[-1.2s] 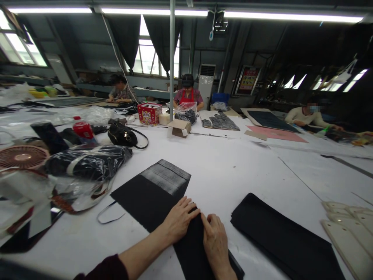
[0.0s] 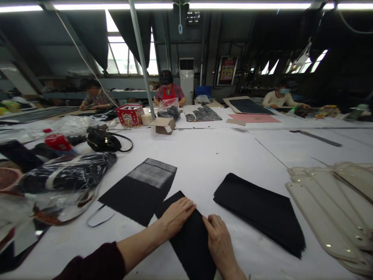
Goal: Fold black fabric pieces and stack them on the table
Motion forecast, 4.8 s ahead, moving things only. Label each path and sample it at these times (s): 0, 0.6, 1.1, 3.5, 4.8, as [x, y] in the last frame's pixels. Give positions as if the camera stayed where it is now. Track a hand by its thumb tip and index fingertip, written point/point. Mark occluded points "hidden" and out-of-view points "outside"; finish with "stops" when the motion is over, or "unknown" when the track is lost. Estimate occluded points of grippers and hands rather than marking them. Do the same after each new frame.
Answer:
black fabric piece: [190, 236] [195, 245] [198, 246] [249, 201] [249, 201]
black fabric piece: [133, 199] [133, 199] [133, 199] [127, 197] [166, 228]
left hand: [189, 215]/[199, 208] [194, 223]/[210, 219] [199, 232]/[218, 229] [146, 199]/[149, 200] [174, 216]/[175, 216]
right hand: [209, 226]/[202, 218] [218, 237]/[210, 229] [226, 247]/[218, 238] [209, 201]/[207, 191] [188, 190]/[181, 202]

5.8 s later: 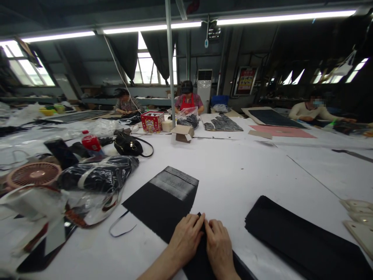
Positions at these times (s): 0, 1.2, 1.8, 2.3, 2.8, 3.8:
black fabric piece: [201, 258] [197, 255] [202, 262] [208, 272] [213, 273] outside
left hand: [200, 233]/[206, 217] [196, 222]/[199, 210] [199, 230]/[206, 219] [202, 235]/[211, 224] [208, 242]/[218, 232] [223, 263]/[238, 255]
right hand: [210, 232]/[202, 219] [209, 232]/[202, 222] [216, 237]/[207, 226] [225, 249]/[215, 237] [235, 260]/[224, 248] outside/[243, 274]

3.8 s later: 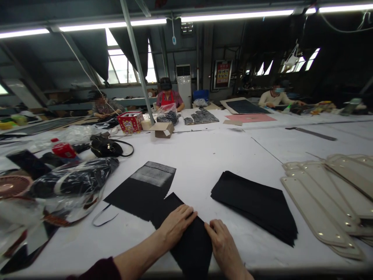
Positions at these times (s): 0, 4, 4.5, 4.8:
black fabric piece: [188, 237] [245, 197] stops
black fabric piece: [136, 198] [85, 198] [192, 223] [192, 227]
left hand: [188, 222]/[200, 215] [72, 190]/[77, 188] [185, 214]/[190, 205] [183, 210]/[186, 205]
right hand: [211, 232]/[203, 226] [156, 196]/[154, 193] [193, 198]/[196, 206] [190, 198]/[188, 200]

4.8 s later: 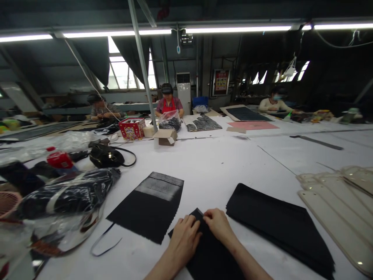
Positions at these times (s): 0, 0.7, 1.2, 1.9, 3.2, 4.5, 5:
black fabric piece: [209, 254] [200, 251] [204, 246] [199, 247] [198, 246] [204, 259] [205, 262]
left hand: [199, 234]/[202, 227] [196, 225]/[202, 211] [195, 225]/[201, 216] [194, 224]/[203, 212] [192, 225]/[200, 212] [198, 228]/[204, 216] [201, 232]/[207, 220]
right hand: [205, 217]/[202, 220] [205, 225]/[199, 214] [210, 219]/[205, 217] [207, 226]/[200, 216] [207, 229]/[199, 219] [216, 236]/[206, 225] [222, 243]/[212, 232]

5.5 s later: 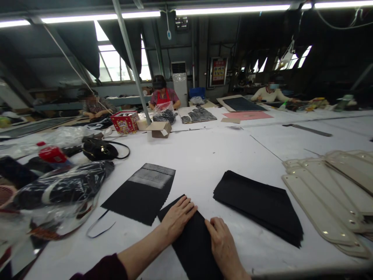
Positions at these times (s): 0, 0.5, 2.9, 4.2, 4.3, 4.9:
black fabric piece: [192, 240] [195, 243] [242, 212] [255, 199] stops
black fabric piece: [134, 201] [134, 201] [134, 201] [130, 200] [130, 200] [110, 196]
left hand: [190, 217]/[200, 208] [192, 221]/[205, 215] [223, 196]/[225, 198] [150, 201]/[154, 201] [149, 199]/[153, 201] [93, 195]/[99, 194]
right hand: [213, 229]/[204, 223] [221, 241]/[212, 235] [267, 210]/[252, 199] [199, 194]/[200, 189] [187, 199]/[187, 196] [160, 198]/[153, 197]

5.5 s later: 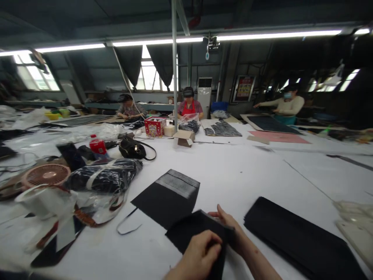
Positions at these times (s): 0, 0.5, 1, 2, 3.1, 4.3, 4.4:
black fabric piece: [198, 237] [227, 265] [228, 259] [215, 249] [213, 249] [214, 257] [215, 257]
left hand: [213, 243]/[216, 242] [219, 249]/[223, 239] [219, 258]/[223, 238] [211, 232]/[217, 219] [211, 230]/[214, 212] [207, 225]/[217, 218] [209, 225]/[218, 218]
right hand: [216, 209]/[208, 218] [221, 229]/[218, 228] [222, 226]/[219, 227] [220, 232]/[213, 221] [219, 233]/[213, 220] [223, 233]/[215, 225] [225, 236]/[217, 227]

